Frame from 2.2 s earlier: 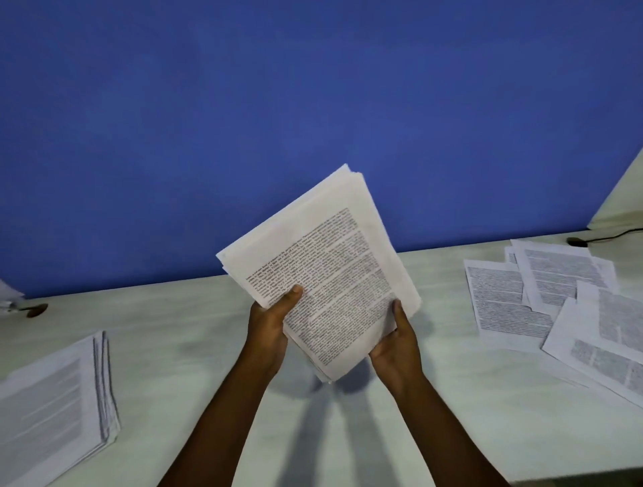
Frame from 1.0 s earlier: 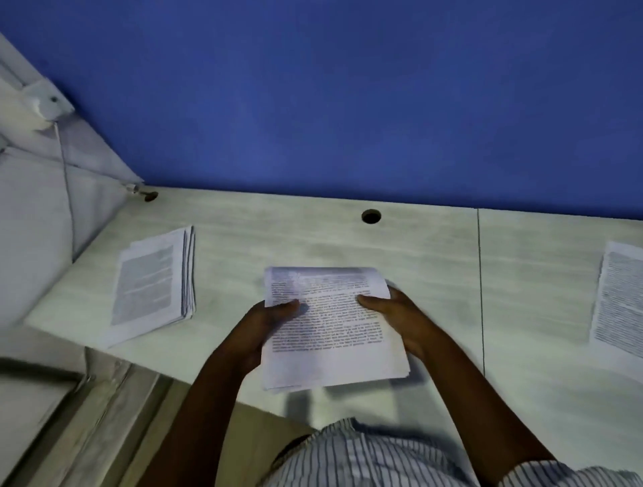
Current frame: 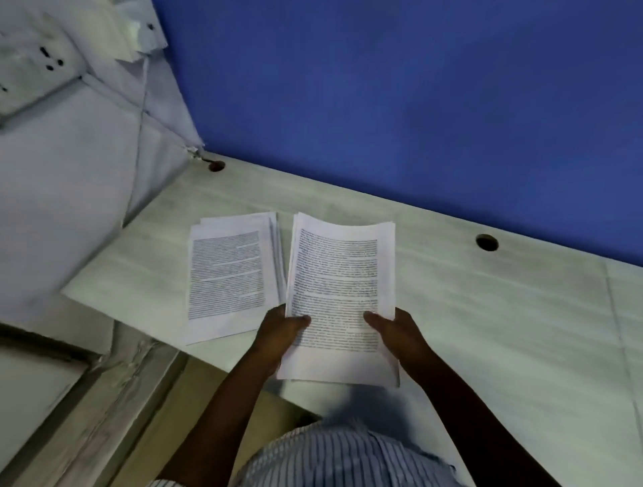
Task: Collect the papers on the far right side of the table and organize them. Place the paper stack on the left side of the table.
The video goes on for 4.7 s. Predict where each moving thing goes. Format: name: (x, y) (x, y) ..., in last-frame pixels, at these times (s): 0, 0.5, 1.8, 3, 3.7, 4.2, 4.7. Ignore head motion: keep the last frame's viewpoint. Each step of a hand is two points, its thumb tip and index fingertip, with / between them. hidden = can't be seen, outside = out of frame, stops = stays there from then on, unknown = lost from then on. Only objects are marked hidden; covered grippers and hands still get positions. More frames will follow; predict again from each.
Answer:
sheaf of printed papers: (340, 298) (211, 274) (282, 282) hidden hidden hidden hidden
left hand: (309, 318)/(309, 307) (191, 291)/(192, 286) (479, 346)/(489, 344) outside outside outside outside
right hand: (364, 313)/(362, 307) (265, 297)/(264, 291) (562, 458)/(561, 452) outside outside outside outside

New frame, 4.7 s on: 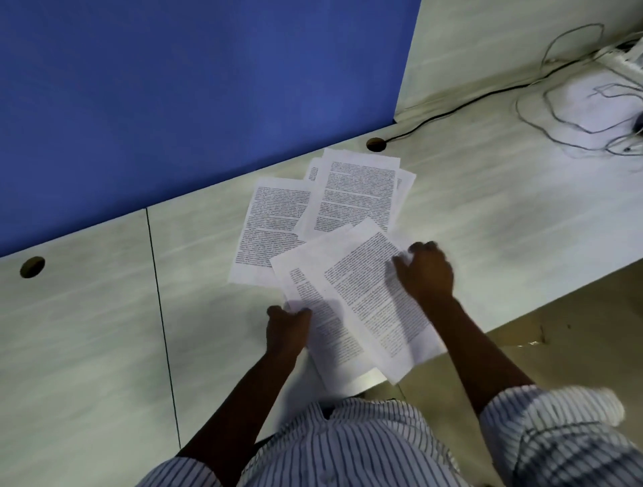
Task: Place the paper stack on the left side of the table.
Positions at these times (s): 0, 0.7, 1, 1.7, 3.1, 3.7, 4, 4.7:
bunch of printed sheets: (362, 299) (340, 300) (341, 298) (348, 300) (329, 268) (332, 252) (326, 248) (291, 266)
left hand: (305, 309)/(285, 313) (311, 314)/(287, 312) (325, 308)/(311, 312) (333, 299)/(331, 307) (284, 284)/(282, 283) (287, 255)/(248, 253) (278, 249)/(271, 246) (260, 294)/(256, 288)
right hand: (393, 260)/(411, 259) (378, 300)/(401, 297) (380, 303)/(399, 298) (380, 300)/(397, 299) (348, 269)/(349, 260) (357, 247)/(361, 247) (351, 244)/(356, 243) (336, 250)/(342, 272)

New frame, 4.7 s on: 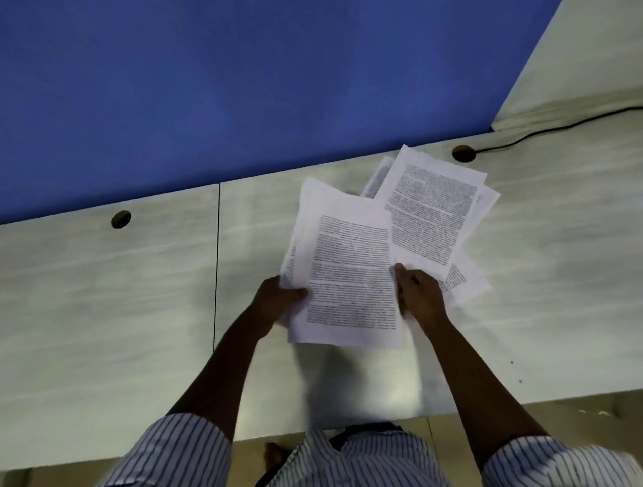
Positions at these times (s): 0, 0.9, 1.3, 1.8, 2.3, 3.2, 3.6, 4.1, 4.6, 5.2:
bunch of printed sheets: (345, 269) outside outside outside outside outside outside outside hidden hidden
left hand: (310, 294)/(307, 286) outside outside outside outside outside outside outside outside outside
right hand: (397, 265)/(398, 289) (80, 324)/(95, 307) outside/(25, 346) outside outside outside outside outside outside outside

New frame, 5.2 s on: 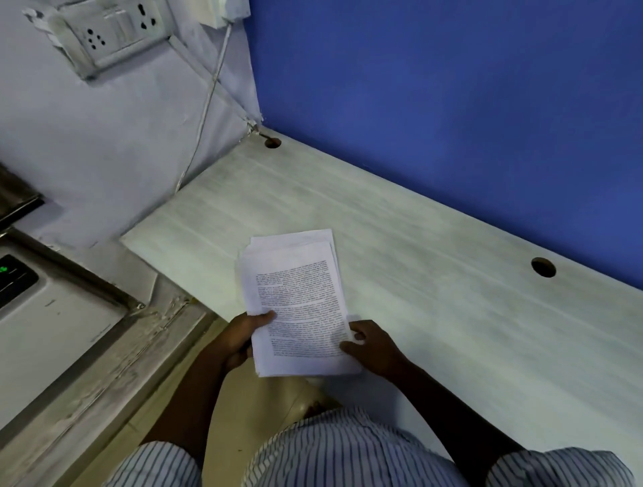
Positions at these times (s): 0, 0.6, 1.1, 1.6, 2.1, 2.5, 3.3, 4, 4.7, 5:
thick stack of printed papers: (298, 304) (415, 314) (620, 371) outside outside outside outside outside (634, 481) outside
left hand: (280, 312)/(283, 305) (386, 306)/(394, 291) (615, 337)/(614, 318) outside outside outside outside outside outside/(636, 428) outside
right hand: (341, 345)/(349, 329) (451, 313)/(447, 300) outside outside outside outside outside outside outside outside

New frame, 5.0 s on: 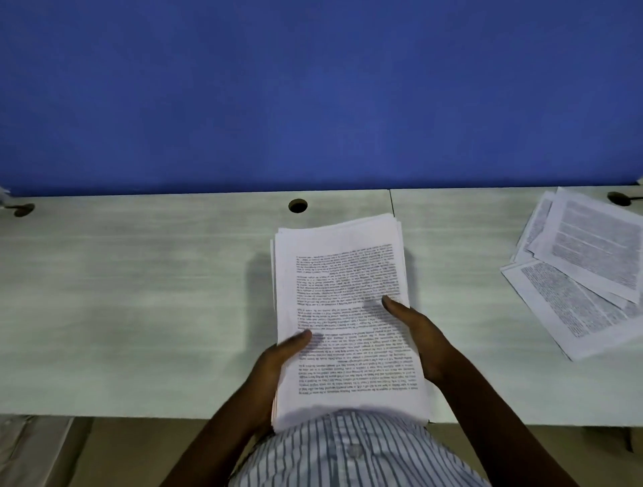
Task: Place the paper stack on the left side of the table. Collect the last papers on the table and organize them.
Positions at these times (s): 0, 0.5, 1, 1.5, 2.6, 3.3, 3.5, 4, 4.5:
thick stack of printed papers: (347, 321) (349, 316) (337, 301) (328, 272) (337, 320) stops
bunch of loose printed sheets: (585, 263) (585, 263) (585, 263) (585, 263) (585, 263) (585, 263) (585, 263) (591, 261) (561, 317)
left hand: (313, 334)/(329, 334) (320, 336)/(321, 318) (314, 302)/(317, 288) (299, 251)/(298, 234) (283, 343)/(286, 344) (410, 315)/(416, 321) (464, 318)/(471, 322) (482, 320)/(486, 325) (506, 316)/(508, 320)
right hand: (382, 300)/(362, 300) (372, 307)/(373, 298) (363, 295)/(357, 282) (373, 237)/(374, 226) (402, 365)/(411, 362) (518, 357)/(518, 355) (559, 338)/(567, 338) (563, 280)/(590, 267) (555, 360)/(565, 338)

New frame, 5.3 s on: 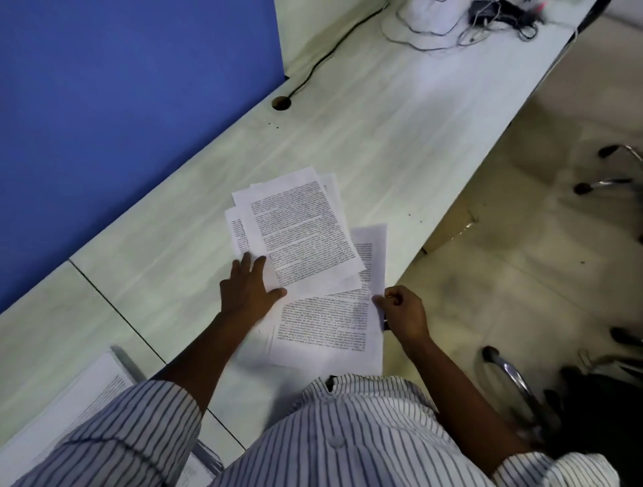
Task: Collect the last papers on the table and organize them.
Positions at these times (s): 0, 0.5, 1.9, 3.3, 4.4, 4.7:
bunch of loose printed sheets: (309, 261) (312, 262) (310, 273) (320, 260) (289, 277) (251, 268)
left hand: (285, 289)/(261, 256) (288, 327)/(273, 288) (288, 297)/(249, 284) (280, 329)/(264, 306) (231, 305)/(221, 302) (216, 295)/(211, 277)
right hand: (377, 300)/(385, 305) (376, 260)/(379, 258) (325, 277)/(343, 262) (354, 272)/(360, 266) (316, 292)/(315, 280) (287, 264)/(291, 247)

